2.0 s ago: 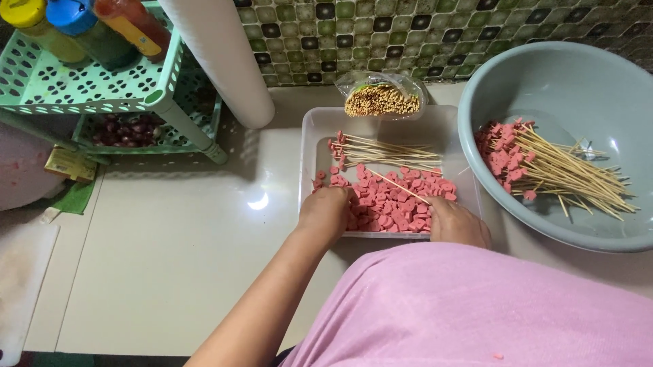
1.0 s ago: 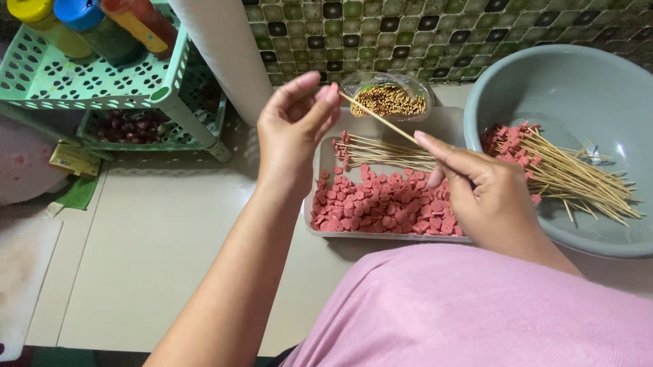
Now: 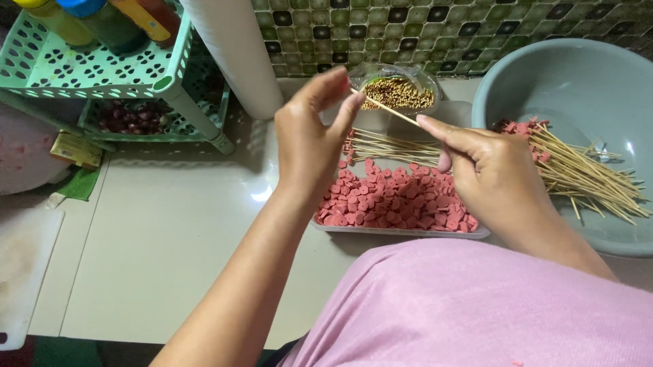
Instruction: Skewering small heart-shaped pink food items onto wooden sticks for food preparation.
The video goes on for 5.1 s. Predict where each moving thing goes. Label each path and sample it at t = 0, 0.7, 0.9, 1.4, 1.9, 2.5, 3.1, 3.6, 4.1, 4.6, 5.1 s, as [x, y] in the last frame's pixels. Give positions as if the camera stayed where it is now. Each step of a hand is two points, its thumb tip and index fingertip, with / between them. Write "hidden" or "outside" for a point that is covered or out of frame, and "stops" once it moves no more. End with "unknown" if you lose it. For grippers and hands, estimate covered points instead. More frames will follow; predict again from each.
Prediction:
wooden skewer: [393, 111] [383, 163] [383, 154] hidden hidden hidden hidden hidden hidden hidden hidden
wooden skewer: hidden hidden hidden hidden hidden hidden hidden [441, 57] [437, 156] [419, 210] [404, 192]
small pink heart-shaped food piece: [349, 87] [345, 157] [345, 153] hidden hidden hidden hidden hidden hidden hidden hidden
small pink heart-shaped food piece: hidden hidden hidden hidden hidden hidden hidden hidden [369, 187] [360, 201] [360, 177]
left hand: [359, 100]/[341, 67] [365, 207]/[354, 199] [367, 203]/[358, 203] [357, 215]/[357, 213] [362, 206]/[355, 206] [361, 206]/[355, 207] [361, 209]/[358, 205] [356, 193]/[356, 183] [367, 180]/[374, 179] [361, 202]/[364, 199] [361, 183]/[362, 179]
right hand: [456, 155]/[421, 122] [426, 175]/[405, 175] [422, 157]/[408, 155] [411, 116]/[407, 103] [404, 91]/[404, 91] [412, 90]/[407, 89] [392, 97]/[399, 96] outside [503, 126]/[500, 114] [481, 209]/[469, 201] [451, 216]/[432, 201]

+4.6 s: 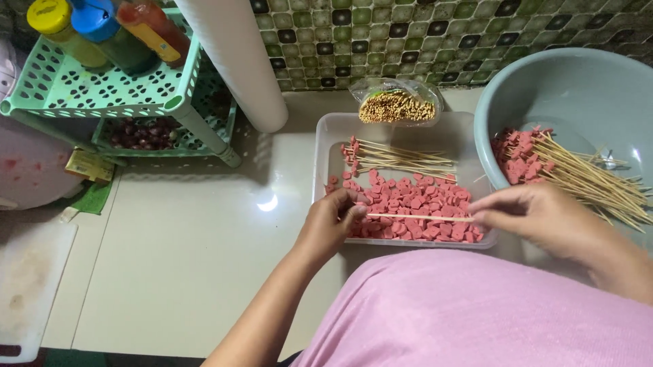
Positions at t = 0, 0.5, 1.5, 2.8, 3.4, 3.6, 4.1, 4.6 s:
wooden skewer: [420, 217] [406, 199] [393, 196] [427, 196] [422, 183] [413, 177] [394, 163] hidden
small pink heart-shaped food piece: [362, 209] [361, 185] [354, 182] [397, 180] [390, 170] [382, 166] hidden hidden
left hand: [363, 210]/[366, 206] [362, 191]/[363, 187] [360, 191]/[355, 177] [370, 220]/[364, 215] [354, 214]/[364, 201] [358, 211]/[368, 198] [357, 208]/[365, 194] [364, 206]/[365, 194]
right hand: [482, 216]/[470, 208] [452, 223]/[434, 208] [434, 219]/[415, 204] [462, 220]/[448, 213] [456, 206]/[438, 204] [451, 204]/[427, 196] [442, 174]/[414, 171] [426, 177]/[413, 166]

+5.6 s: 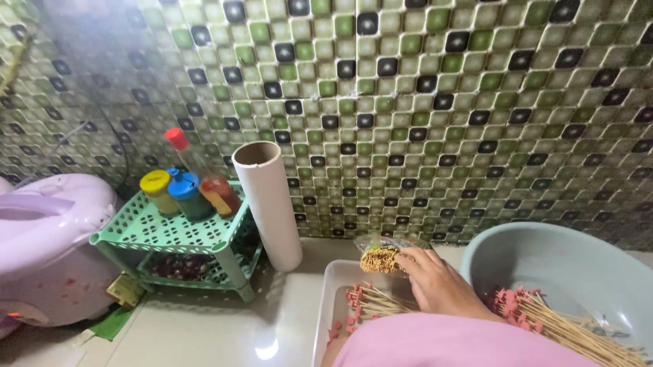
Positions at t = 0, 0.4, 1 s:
right hand: [417, 282]/[397, 257] [421, 282]/[410, 271] [418, 294]/[403, 276]

